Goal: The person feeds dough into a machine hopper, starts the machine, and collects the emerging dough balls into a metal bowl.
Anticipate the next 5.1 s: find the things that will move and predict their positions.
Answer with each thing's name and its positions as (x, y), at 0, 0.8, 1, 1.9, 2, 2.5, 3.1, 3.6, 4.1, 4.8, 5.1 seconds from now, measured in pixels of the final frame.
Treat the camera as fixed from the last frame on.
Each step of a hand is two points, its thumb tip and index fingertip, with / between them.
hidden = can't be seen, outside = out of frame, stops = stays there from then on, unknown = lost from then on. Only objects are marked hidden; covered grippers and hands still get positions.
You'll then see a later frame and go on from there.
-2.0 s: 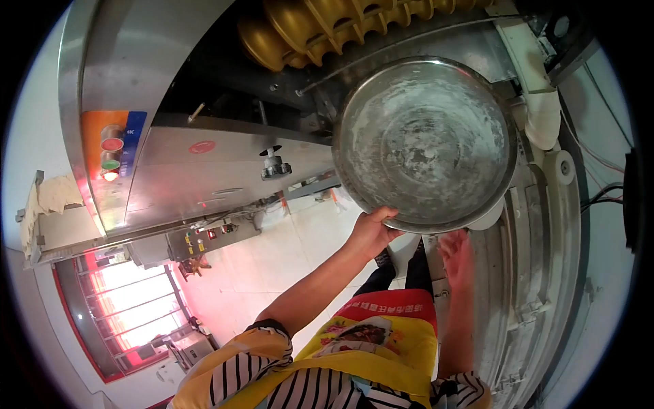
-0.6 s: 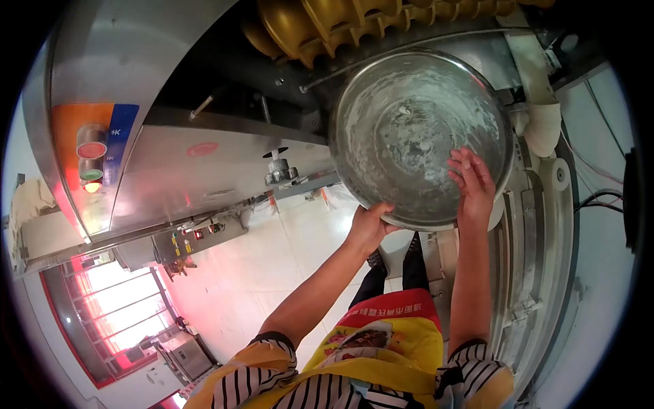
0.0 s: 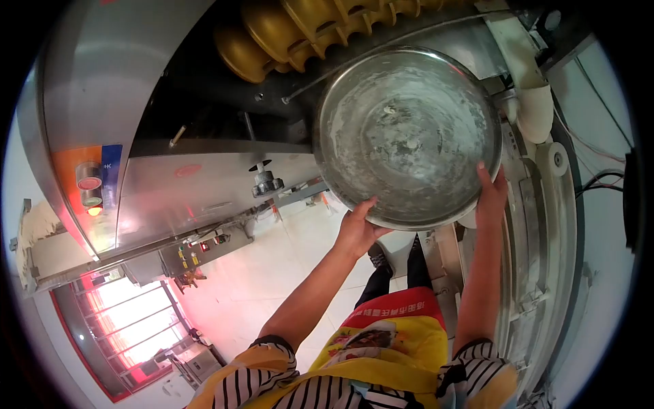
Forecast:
metal bowl: (408, 138) (410, 139) (403, 140) (413, 143) (413, 143) (425, 129) (423, 130) (422, 143) (411, 133) (429, 130) (430, 126)
long dough strip: (37, 225) (37, 225) (37, 225) (37, 225) (37, 225) (37, 225) hidden (26, 226) (30, 207) hidden hidden
left hand: (375, 202)/(380, 193) (379, 207)/(383, 196) (377, 206)/(383, 196) (383, 214)/(388, 205) (387, 213)/(392, 206) (47, 244)/(51, 235) unknown
right hand: (483, 163)/(486, 154) (489, 177)/(489, 162) (477, 192)/(481, 177) (479, 195)/(486, 178) (476, 193)/(488, 175) (484, 179)/(493, 171) (475, 150)/(482, 137) (491, 178)/(498, 158) (483, 183)/(495, 158) (490, 169)/(494, 143) (504, 139)/(503, 126)

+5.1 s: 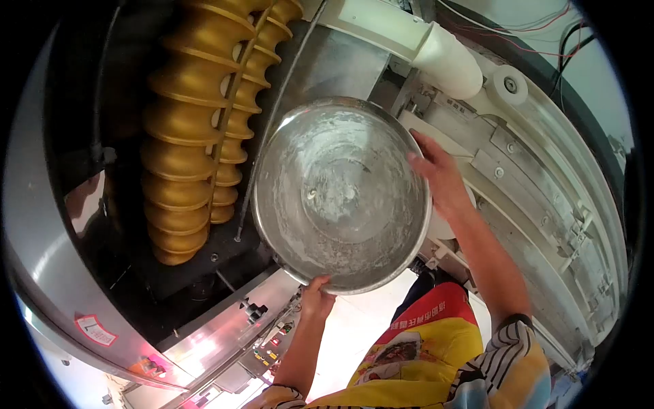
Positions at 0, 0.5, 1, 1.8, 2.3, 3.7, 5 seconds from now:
dough ball: hidden hidden hidden hidden (391, 27) (308, 201) (308, 201)
dough ball: hidden hidden hidden hidden hidden (381, 13) (291, 171)
left hand: (326, 278)/(323, 264) (332, 283)/(331, 272) (337, 283)/(334, 272) (333, 286)/(333, 272) (332, 287)/(333, 272) (333, 288)/(332, 274) (339, 284)/(342, 274)
right hand: (413, 156)/(411, 135) (397, 5)/(394, 14) (390, 6)/(389, 20) (392, 3)/(389, 21) (393, 3)/(390, 18) (386, 5)/(387, 13) (343, 53)/(340, 42)

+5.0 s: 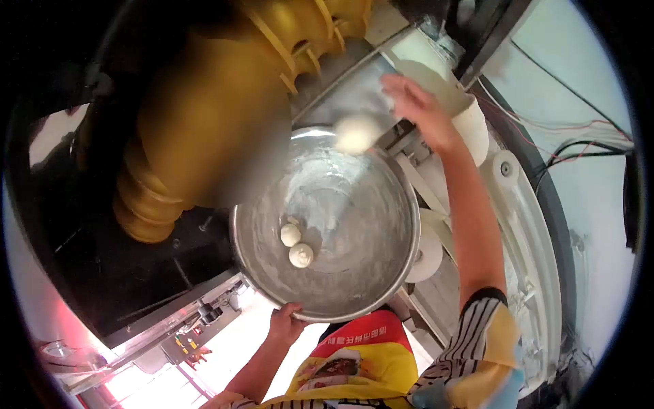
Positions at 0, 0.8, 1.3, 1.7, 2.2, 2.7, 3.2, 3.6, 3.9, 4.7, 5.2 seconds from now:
dough ball: (357, 134) (310, 181) stops
dough ball: hidden (414, 88) (334, 177) stops
dough ball: hidden hidden hidden (396, 46) (372, 112) (358, 186) stops
dough ball: hidden hidden hidden hidden hidden hidden (427, 84) (374, 207) stops
right hand: (396, 100)/(392, 84) (427, 68)/(410, 66) (440, 61)/(428, 71) (440, 61)/(428, 72) (408, 91)/(406, 67) (441, 59)/(428, 70) (422, 78)/(423, 67) (441, 62)/(428, 73) (442, 60)/(429, 73) (439, 61)/(431, 68) (423, 65)/(432, 60)

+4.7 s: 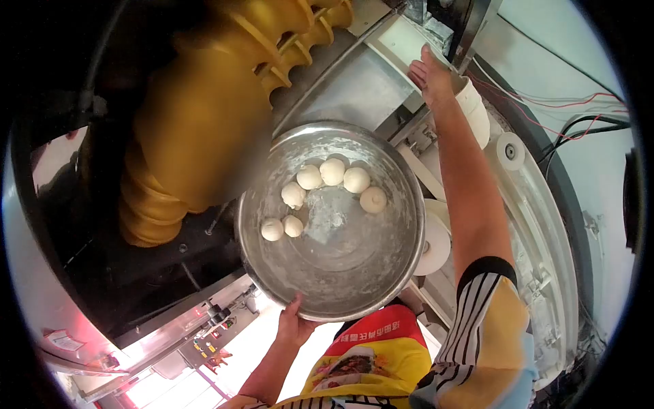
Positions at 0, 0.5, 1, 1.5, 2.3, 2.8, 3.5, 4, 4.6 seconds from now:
dough ball: hidden hidden hidden (436, 76) (381, 225) stops
dough ball: hidden hidden hidden hidden outside (406, 66) (320, 203) stops
dough ball: hidden hidden hidden hidden hidden hidden (389, 23) (382, 80) (350, 235)
left hand: (304, 303)/(309, 289) (311, 304)/(314, 293) (313, 301)/(319, 291) (316, 301)/(323, 297) (311, 305)/(312, 290) stops
right hand: (426, 45)/(421, 54) (410, 50)/(420, 45) (429, 53)/(421, 46) (435, 61)/(434, 58) (434, 45)/(422, 56) (399, 56)/(399, 46) (439, 41)/(438, 50) (398, 62)/(397, 53) (431, 45)/(422, 58)

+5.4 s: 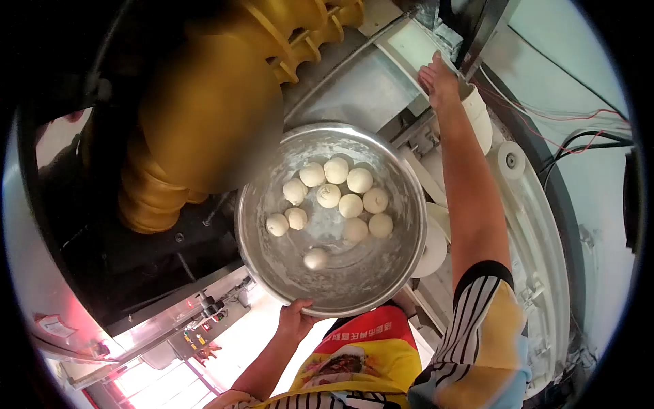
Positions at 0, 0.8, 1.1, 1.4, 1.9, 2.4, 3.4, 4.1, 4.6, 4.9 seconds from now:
dough ball: hidden (326, 177) (346, 251) stops
dough ball: hidden hidden hidden (403, 47) (312, 188) (360, 270) stops
dough ball: hidden hidden hidden hidden hidden hidden hidden hidden (403, 35) (420, 76)
right hand: (434, 52)/(428, 63) (403, 81)/(395, 77) (436, 55)/(430, 61) (437, 53)/(430, 59) (400, 78)/(396, 72) (435, 52)/(428, 61) (437, 52)/(428, 64) (428, 46)/(424, 44) (437, 50)/(427, 62) (418, 55)/(415, 54)

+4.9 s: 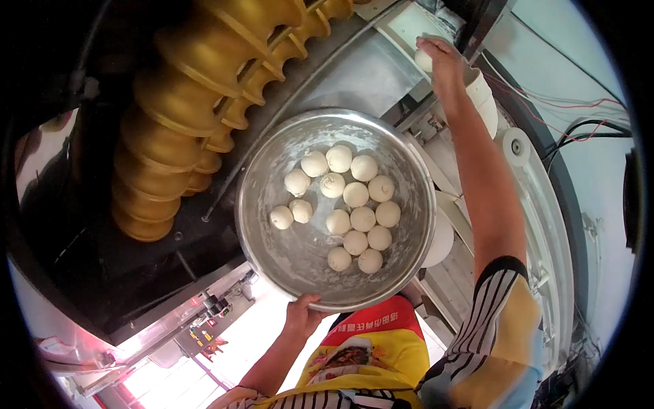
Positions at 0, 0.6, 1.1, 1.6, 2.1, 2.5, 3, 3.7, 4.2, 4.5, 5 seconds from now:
metal bowl: (335, 210) (336, 209) (337, 212) (331, 211) (330, 220) (327, 221) (335, 216) (337, 209) stops
dough ball: (424, 59) (289, 202) stops
dough ball: hidden hidden (427, 60) (312, 193) stops
dough ball: hidden hidden hidden hidden hidden (332, 146) (276, 185) stops
dough ball: hidden hidden hidden hidden hidden hidden hidden hidden (423, 54) (358, 146) (324, 228)
right hand: (421, 38)/(418, 37) (439, 34)/(429, 44) (426, 40)/(424, 45) (434, 42)/(430, 45) (442, 40)/(438, 37) (433, 40)/(431, 38) (440, 48)/(435, 44) (439, 33)/(430, 44) (421, 36)/(428, 38) (376, 115)/(366, 103) (438, 38)/(431, 46)

